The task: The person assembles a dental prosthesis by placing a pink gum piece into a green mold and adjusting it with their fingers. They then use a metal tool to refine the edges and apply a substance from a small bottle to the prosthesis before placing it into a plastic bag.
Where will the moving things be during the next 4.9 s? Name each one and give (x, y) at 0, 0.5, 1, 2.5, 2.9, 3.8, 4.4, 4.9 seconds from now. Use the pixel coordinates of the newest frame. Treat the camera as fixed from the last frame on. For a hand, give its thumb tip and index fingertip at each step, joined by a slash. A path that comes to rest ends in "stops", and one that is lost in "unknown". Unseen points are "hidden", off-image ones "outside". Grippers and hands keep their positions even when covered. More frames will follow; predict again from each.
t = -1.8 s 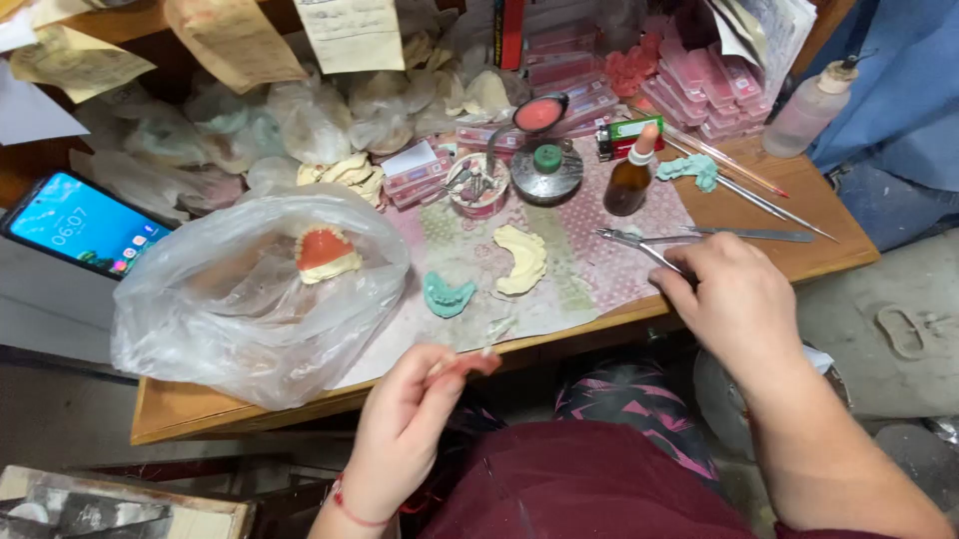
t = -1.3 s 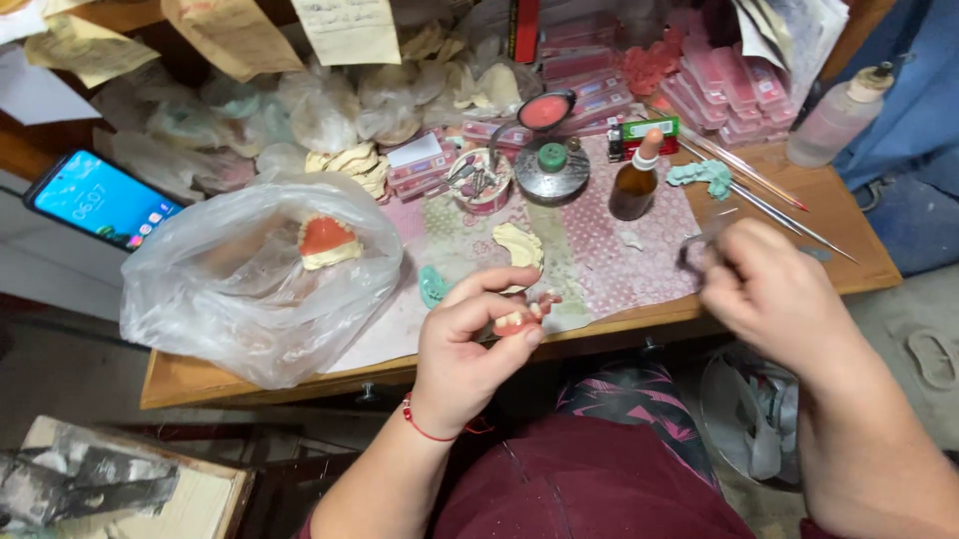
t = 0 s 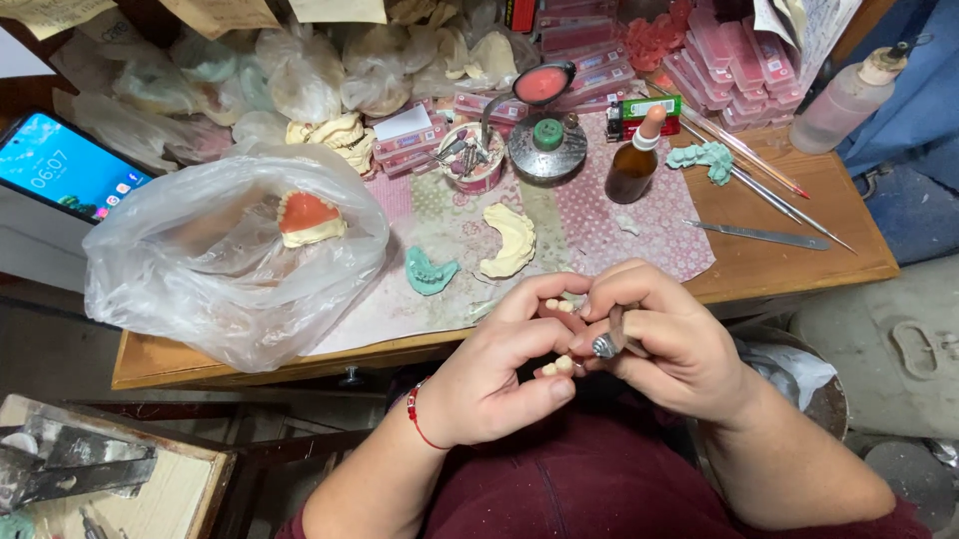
pink partial denture: (569, 337) (515, 315) (513, 321) (518, 334) (519, 338) (523, 359) (524, 340) (534, 366)
metal pliers: (611, 343) (565, 348) (562, 350) (567, 368) (566, 372) (565, 384) (625, 304) (577, 325)
left hand: (569, 385)/(590, 360) (529, 349)/(517, 330) (525, 350)/(507, 337) (531, 362)/(516, 347) (525, 369)/(506, 364) (526, 382)/(513, 377) (517, 355)/(497, 362) (541, 391)/(537, 371)
right hand: (593, 353)/(578, 348) (574, 357)/(540, 354) (569, 357)/(538, 356) (568, 378)/(545, 402) (567, 370)/(553, 398) (567, 366)/(569, 389) (587, 334)/(571, 304) (560, 358)/(541, 334)

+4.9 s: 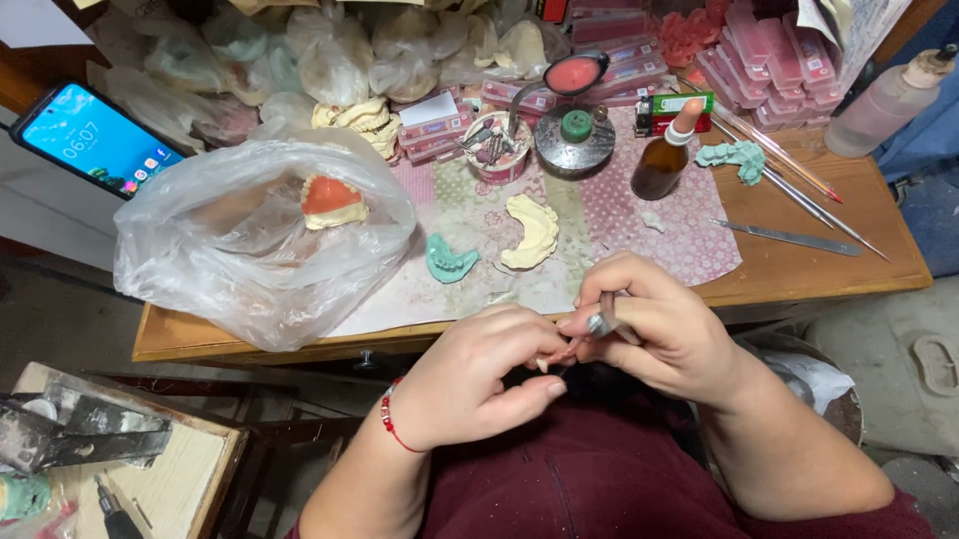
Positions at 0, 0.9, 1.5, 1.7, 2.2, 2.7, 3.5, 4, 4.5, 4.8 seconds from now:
pink partial denture: (557, 356) (560, 340) (561, 341) (560, 336) (564, 326) (570, 329) (395, 263) (458, 243) (471, 254) (476, 251)
metal pliers: (602, 317) (594, 372) (597, 372) (595, 368) (595, 359) (597, 363) (647, 282) (621, 246) (622, 246) (631, 251)
left hand: (564, 381)/(560, 361) (540, 370)/(555, 322) (545, 378)/(553, 324) (547, 370)/(558, 319) (564, 364)/(561, 319) (571, 366)/(564, 320) (415, 297)/(400, 252) (450, 273)/(461, 234) (456, 280)/(455, 251) (465, 285)/(456, 252)
right hand: (583, 349)/(564, 324) (579, 375)/(563, 400) (580, 375)/(571, 401) (579, 365)/(571, 392) (576, 352)/(573, 372) (570, 365)/(567, 377) (638, 302)/(652, 311) (631, 258)/(644, 250) (654, 246)/(667, 238) (543, 307)/(544, 272)

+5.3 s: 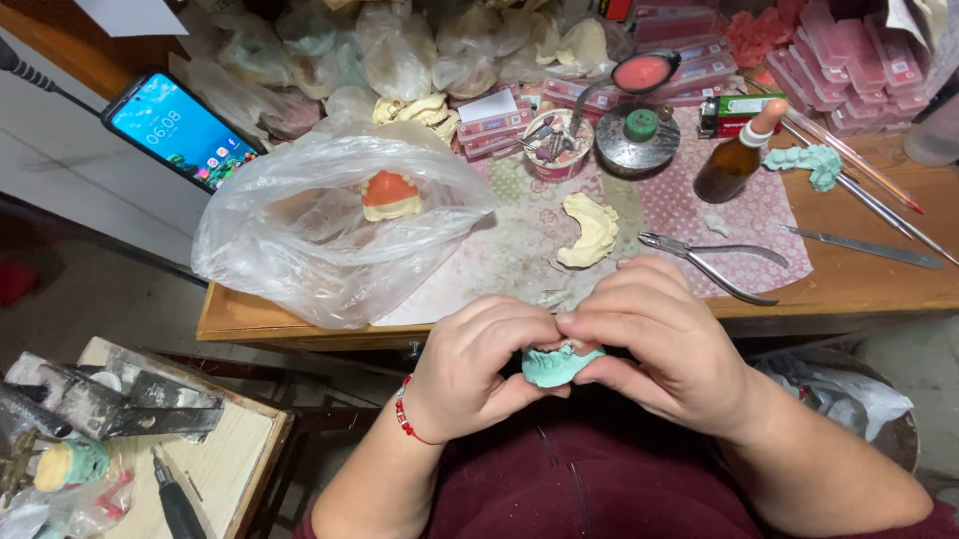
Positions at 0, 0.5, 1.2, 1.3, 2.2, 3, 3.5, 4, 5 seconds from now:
pink partial denture: (557, 346) (577, 361) (612, 386) (614, 389) (639, 404) (646, 390) (656, 407) (646, 398) (626, 382)
green dental mold: (557, 365) (572, 396) (602, 429) (604, 434) (658, 432) (667, 430) (664, 434) (652, 435) (633, 406)
left hand: (571, 389)/(556, 337) (581, 401)/(572, 356) (595, 404)/(599, 376) (596, 410)/(604, 382) (599, 409)/(607, 396) (606, 406)/(627, 378) (627, 423)/(637, 393) (608, 410)/(630, 392) (604, 405)/(580, 365)
right hand: (583, 376)/(564, 325) (600, 397)/(583, 347) (638, 400)/(619, 359) (640, 404)/(621, 369) (627, 462)/(643, 350) (630, 436)/(639, 372) (637, 453)/(637, 390) (644, 450)/(627, 403) (645, 430)/(648, 314)

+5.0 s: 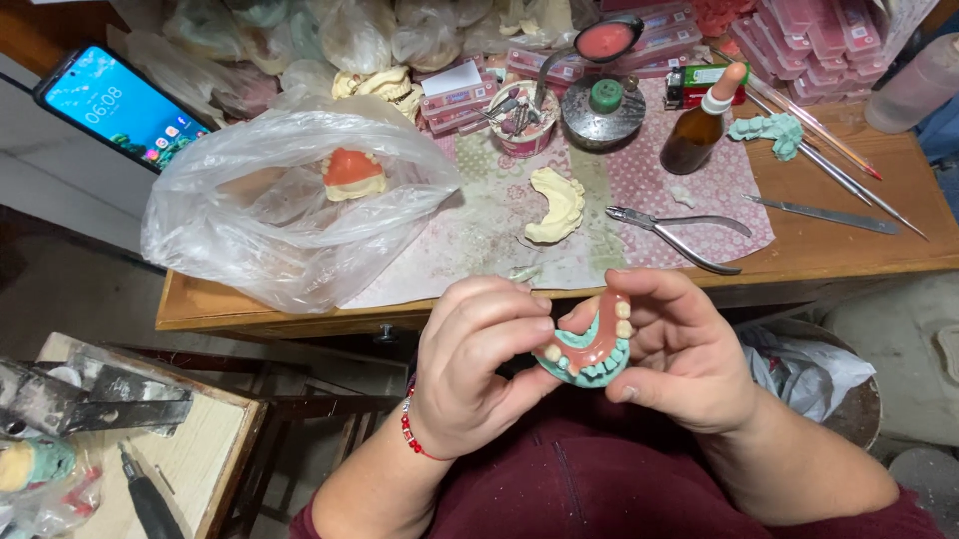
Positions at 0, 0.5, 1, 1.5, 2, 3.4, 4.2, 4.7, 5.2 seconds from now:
pink partial denture: (593, 347) (584, 358) (595, 399) (608, 365) (617, 370) (590, 341) (582, 351) (593, 360) (605, 338)
green dental mold: (586, 359) (589, 378) (605, 410) (607, 376) (612, 378) (580, 328) (586, 360) (595, 373) (595, 368)
left hand: (570, 370)/(545, 330) (568, 393)/(564, 352) (581, 420)/(579, 382) (570, 392)/(584, 386) (577, 386)/(589, 381) (565, 364)/(551, 311) (554, 352)/(553, 301) (556, 362)/(547, 291) (599, 409)/(590, 340)
right hand: (614, 395)/(616, 280) (606, 407)/(588, 345) (608, 409)/(591, 385) (609, 415)/(619, 349) (616, 406)/(633, 361) (622, 363)/(607, 309) (626, 335)/(591, 307) (636, 339)/(597, 310) (623, 316)/(600, 313)

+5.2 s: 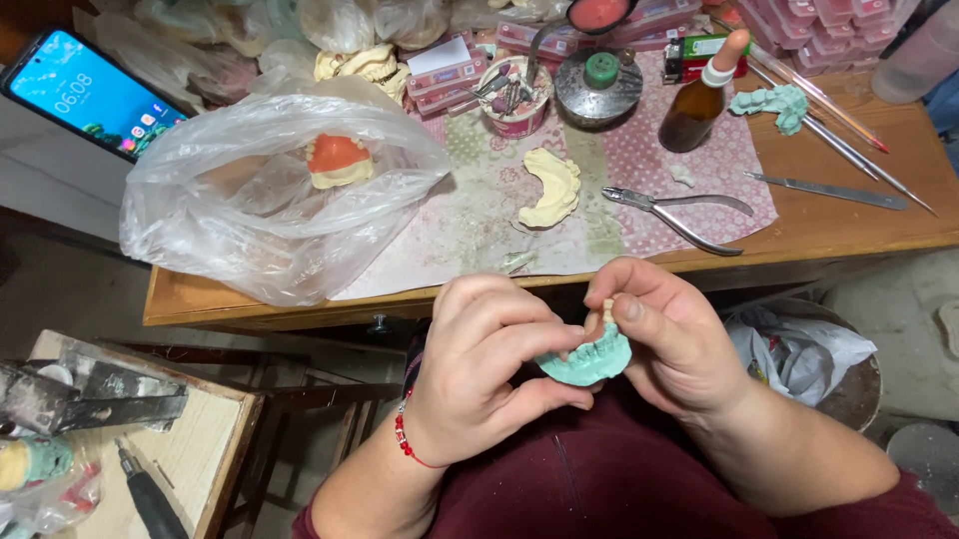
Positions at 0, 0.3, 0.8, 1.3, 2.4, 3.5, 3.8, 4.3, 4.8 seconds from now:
pink partial denture: (598, 328) (593, 331) (587, 333) (581, 339) (590, 358) (603, 368) (581, 362) (551, 302) (536, 274)
green dental mold: (587, 359) (579, 361) (572, 364) (577, 371) (591, 360) (594, 360) (573, 358) (568, 315) (552, 284)
left hand: (592, 402)/(582, 331) (590, 393)/(559, 339) (568, 374)/(556, 346) (584, 397)/(559, 349) (570, 384)/(562, 320) (571, 406)/(550, 374) (540, 389)/(537, 363) (501, 312)/(519, 285) (503, 299)/(504, 276)
right hand: (617, 305)/(594, 302) (621, 316)/(601, 314) (615, 322)/(594, 319) (616, 320)/(582, 305) (607, 383)/(627, 276) (612, 389)/(626, 295) (603, 381)/(599, 299) (577, 342)/(563, 253) (563, 310)/(550, 220)

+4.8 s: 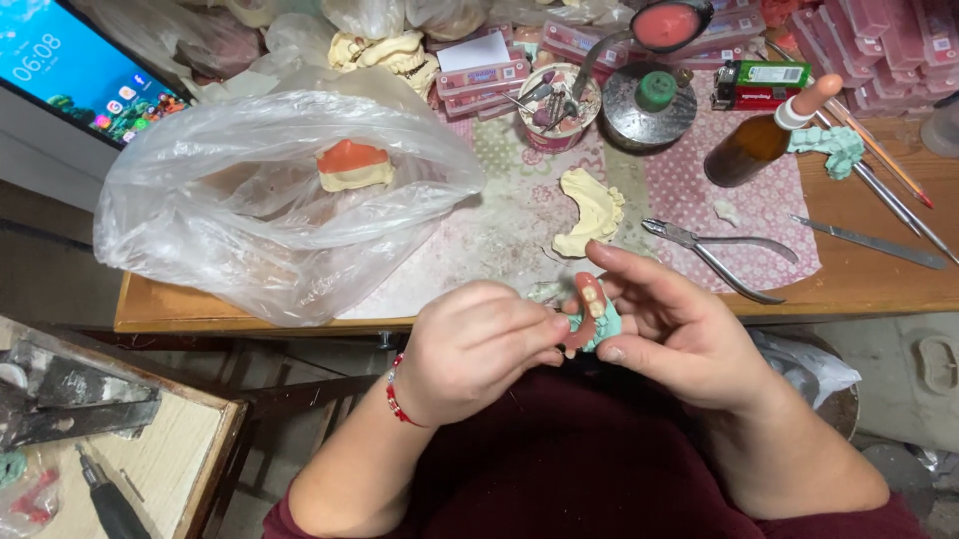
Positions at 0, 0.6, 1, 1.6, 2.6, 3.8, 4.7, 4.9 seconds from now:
pink partial denture: (587, 317) (488, 225) (499, 233) stops
green dental mold: (598, 325) (611, 318) (582, 324) (618, 333) (631, 414) (615, 407) (600, 379) (595, 379)
flat metal scalpel: (872, 243) (872, 243) (872, 243) (848, 263) (686, 412) (662, 406) (647, 395) (659, 389)
left hand: (562, 354)/(564, 329) (499, 254)/(487, 224) (590, 365)/(570, 271) (620, 385)/(607, 274) (641, 450)/(626, 364) (638, 433)/(596, 366) (619, 418)/(594, 329) (614, 417)/(590, 331)
right hand: (608, 355)/(600, 254) (628, 350)/(647, 282) (603, 347)/(617, 305) (880, 275)/(854, 246) (724, 441)/(720, 401) (686, 430)/(683, 405) (662, 417)/(670, 392) (678, 407)/(681, 384)

